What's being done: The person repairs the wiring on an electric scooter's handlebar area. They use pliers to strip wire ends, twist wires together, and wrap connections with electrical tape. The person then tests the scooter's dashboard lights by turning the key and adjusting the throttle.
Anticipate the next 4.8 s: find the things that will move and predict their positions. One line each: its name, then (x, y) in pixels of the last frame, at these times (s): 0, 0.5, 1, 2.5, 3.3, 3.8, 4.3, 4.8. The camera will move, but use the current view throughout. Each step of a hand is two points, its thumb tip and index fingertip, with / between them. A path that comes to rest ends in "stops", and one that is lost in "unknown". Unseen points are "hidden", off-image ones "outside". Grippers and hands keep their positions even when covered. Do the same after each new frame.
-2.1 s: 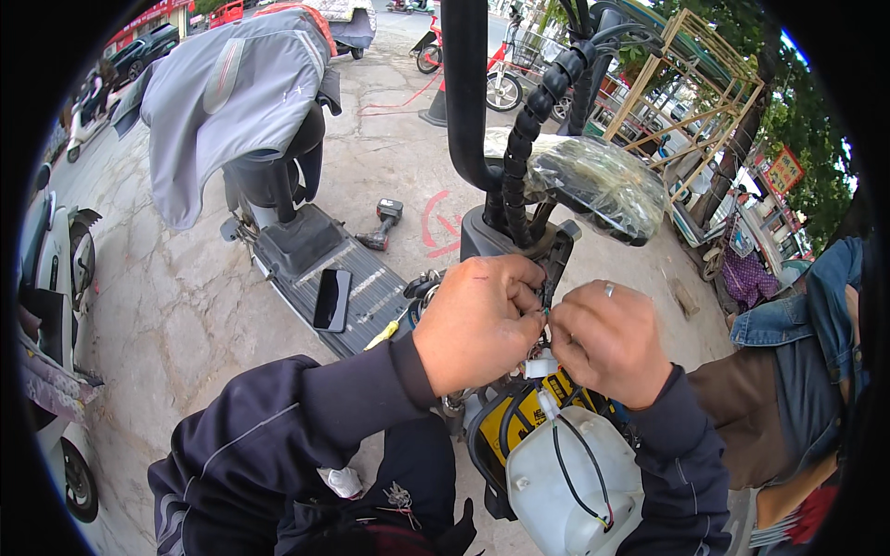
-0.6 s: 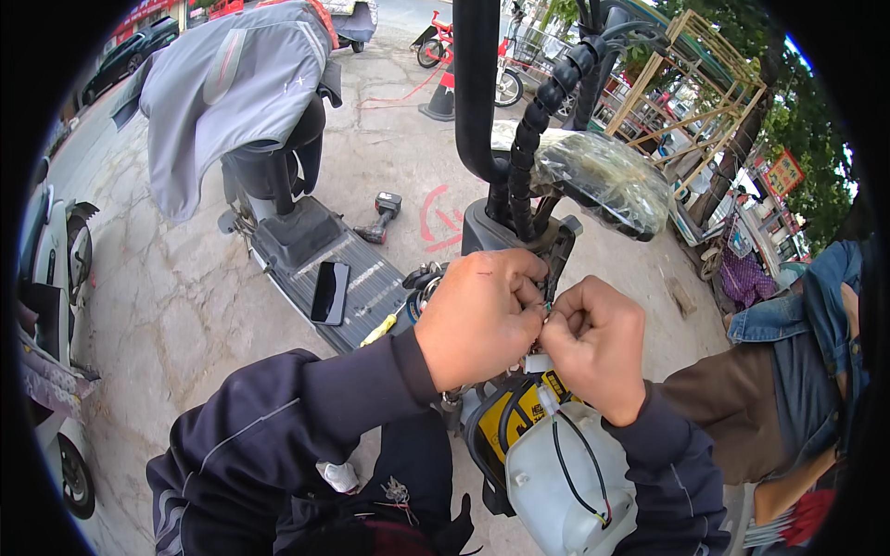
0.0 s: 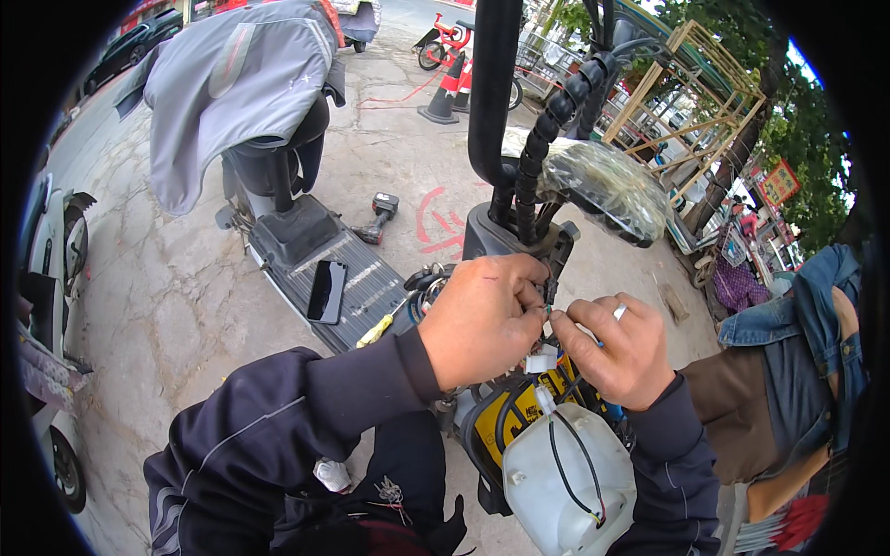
bunch of thin coloured wires: (548, 311) (544, 312) (546, 315) (540, 308) (539, 311) (554, 330) (553, 310) (536, 315)
right hand: (573, 345)/(564, 317) (547, 327)/(555, 318) (564, 334)/(563, 311) (555, 326)/(563, 318) (541, 335)/(555, 326) (548, 340)/(559, 332) (550, 325)/(562, 327) (542, 330)/(545, 324)

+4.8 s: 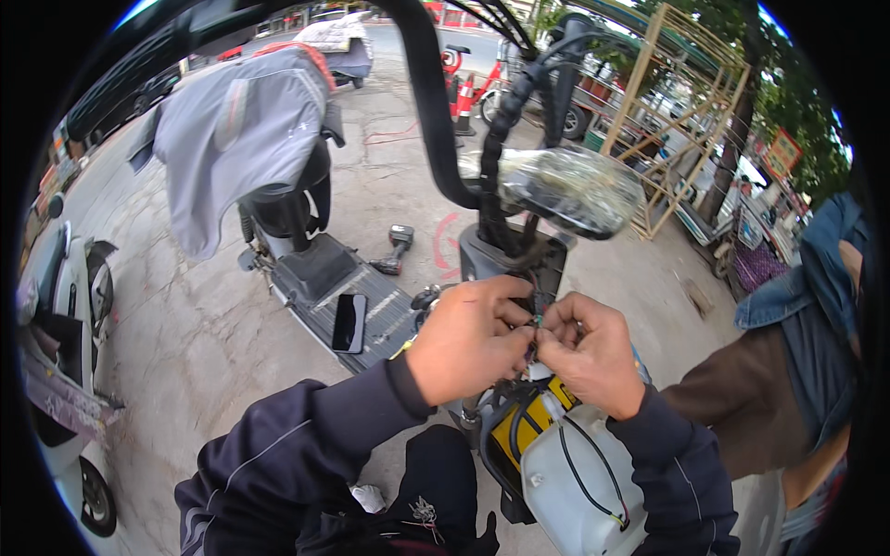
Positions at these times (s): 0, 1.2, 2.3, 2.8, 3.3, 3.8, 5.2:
roll of black electrical tape: hidden hidden outside outside outside outside (460, 530)
left hand: (523, 335)/(528, 295) (505, 322)/(507, 275) (406, 358)/(398, 355) (420, 371)/(414, 368) (423, 369)/(416, 365) (458, 548)/(487, 544) (439, 516)/(448, 512)
right hand: (542, 338)/(546, 332) (556, 324)/(556, 321) outside (447, 555)/outside outside outside (430, 534)/(444, 539)

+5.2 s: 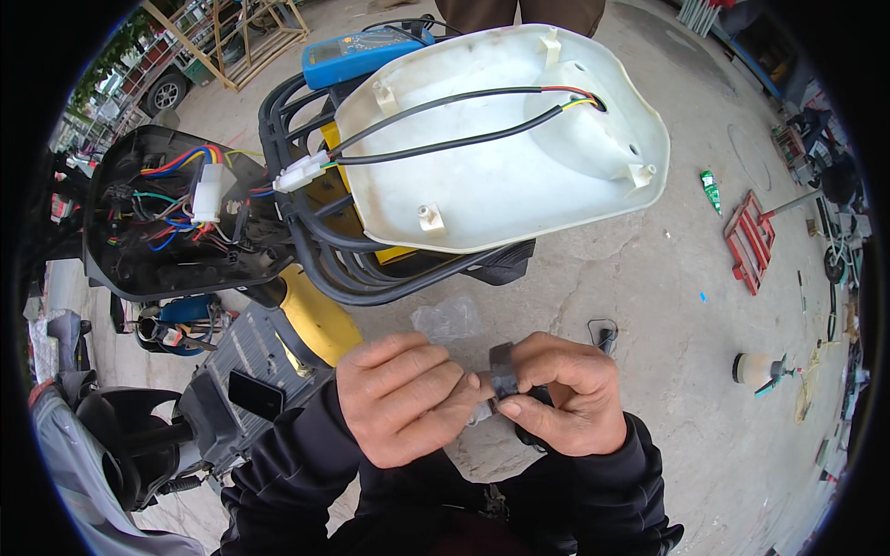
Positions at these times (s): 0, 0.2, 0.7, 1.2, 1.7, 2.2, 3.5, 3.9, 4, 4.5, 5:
roll of black electrical tape: (503, 371) (526, 368) (516, 383) (511, 383) (510, 371) (510, 365) (525, 336) (519, 340) (517, 340) (519, 333) (504, 337)
left hand: (474, 387)/(464, 381) (488, 403)/(474, 353) (505, 401)/(505, 363) (491, 385)/(494, 372) (484, 394)/(492, 373) (482, 379)/(496, 371) (490, 346)/(495, 346) (483, 346)/(486, 348) (481, 346)/(482, 345) (487, 349)/(487, 346) (470, 350)/(471, 349)
right hand: (499, 412)/(514, 395) (508, 411)/(531, 400) (508, 419)/(523, 406) (507, 409)/(498, 394) (507, 395)/(509, 381) (502, 399)/(503, 369) (520, 345)/(510, 339) (518, 347)/(505, 338) (514, 350)/(501, 337) (506, 358)/(499, 333) (495, 360)/(487, 343)

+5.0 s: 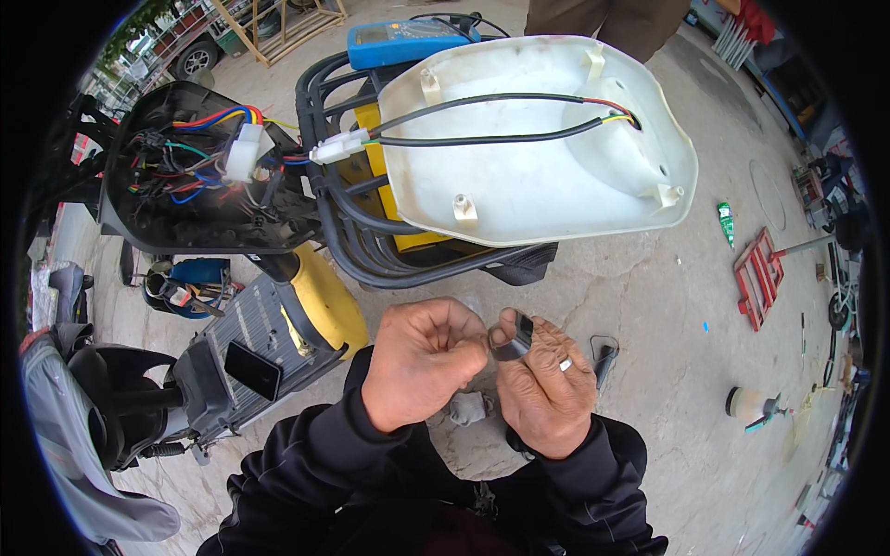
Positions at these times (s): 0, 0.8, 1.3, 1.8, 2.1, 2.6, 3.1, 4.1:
roll of black electrical tape: (516, 338) (501, 353) (498, 372) (506, 364) (506, 369) (536, 374) (548, 367) (548, 346)
strip of black electrical tape: hidden hidden hidden hidden hidden (498, 374) (493, 367) (523, 349)
left hand: (480, 346)/(481, 346) (470, 369)/(461, 357) (477, 386)/(469, 375) (489, 383)/(484, 367) (487, 378)/(482, 369) (479, 367)/(476, 375) (460, 362)/(463, 371) (499, 375)/(507, 351)
right hand: (503, 360)/(498, 342) (521, 385)/(528, 364) (496, 397)/(499, 379) (509, 383)/(511, 371) (512, 385)/(512, 375) (551, 376)/(540, 375) (573, 369)/(563, 371) (560, 342)/(544, 347)

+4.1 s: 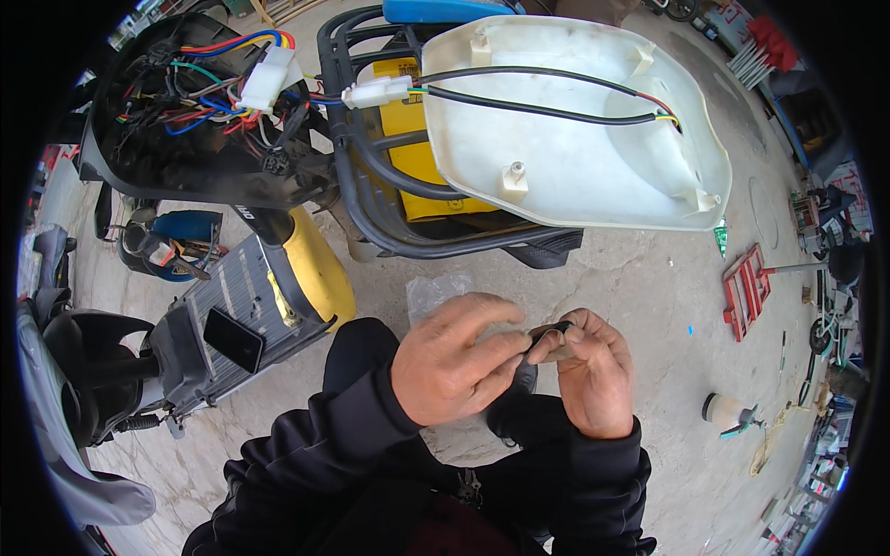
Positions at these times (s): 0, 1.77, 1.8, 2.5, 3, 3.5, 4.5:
strip of black electrical tape: (534, 335) (443, 315) (447, 319) (414, 185) (306, 95) (235, 46) (252, 67)
bunch of thin coloured wires: (211, 83) (211, 83) (211, 83) (211, 83) (211, 83) (225, 96) (251, 87)
left hand: (506, 360)/(521, 336) (412, 335)/(451, 302) (407, 342)/(452, 306) (292, 345)/(419, 181) (256, 268)/(304, 182) (244, 126)/(246, 123) (270, 102)/(289, 90)
right hand: (573, 331)/(555, 335) (596, 350)/(601, 342) (596, 345)/(602, 336) (461, 253)/(440, 206) (331, 24)/outside (248, 20)/(261, 27) (257, 40)/(266, 45)

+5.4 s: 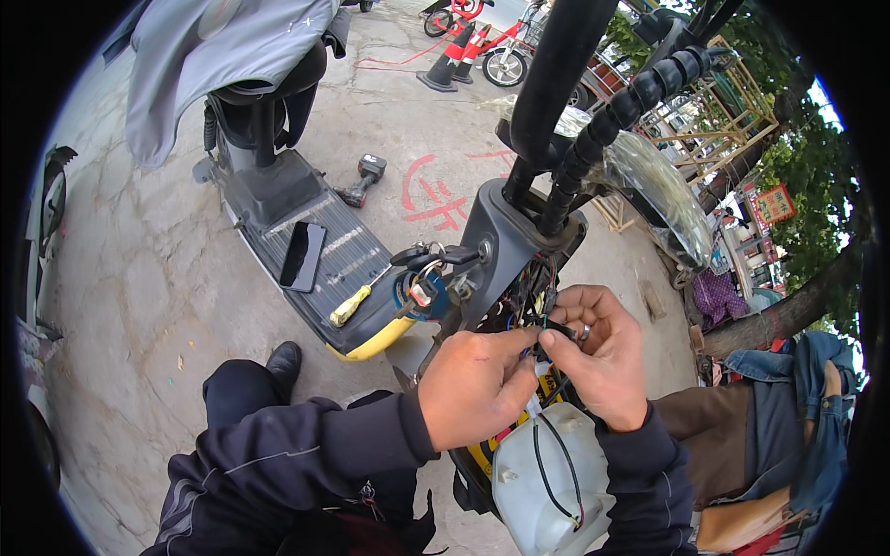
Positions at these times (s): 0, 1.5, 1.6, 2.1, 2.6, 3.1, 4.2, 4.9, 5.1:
strip of black electrical tape: (555, 331) (542, 343) (543, 344) (544, 345) (545, 337) (555, 318) (539, 344) (539, 333) (538, 337)
left hand: (524, 364)/(536, 344) (530, 344)/(536, 327) (530, 345)/(537, 329) (533, 353)/(535, 339) (536, 351)/(539, 331) (540, 339)/(539, 354) (535, 367)/(540, 332) (531, 324)/(540, 338) (524, 325)/(537, 340)
right hand: (551, 333)/(556, 302) (542, 330)/(548, 299) (546, 332)/(551, 300) (551, 337)/(560, 307) (569, 346)/(567, 314) (590, 320)/(574, 310) (543, 323)/(542, 328) (569, 321)/(546, 319) (564, 317)/(540, 343)

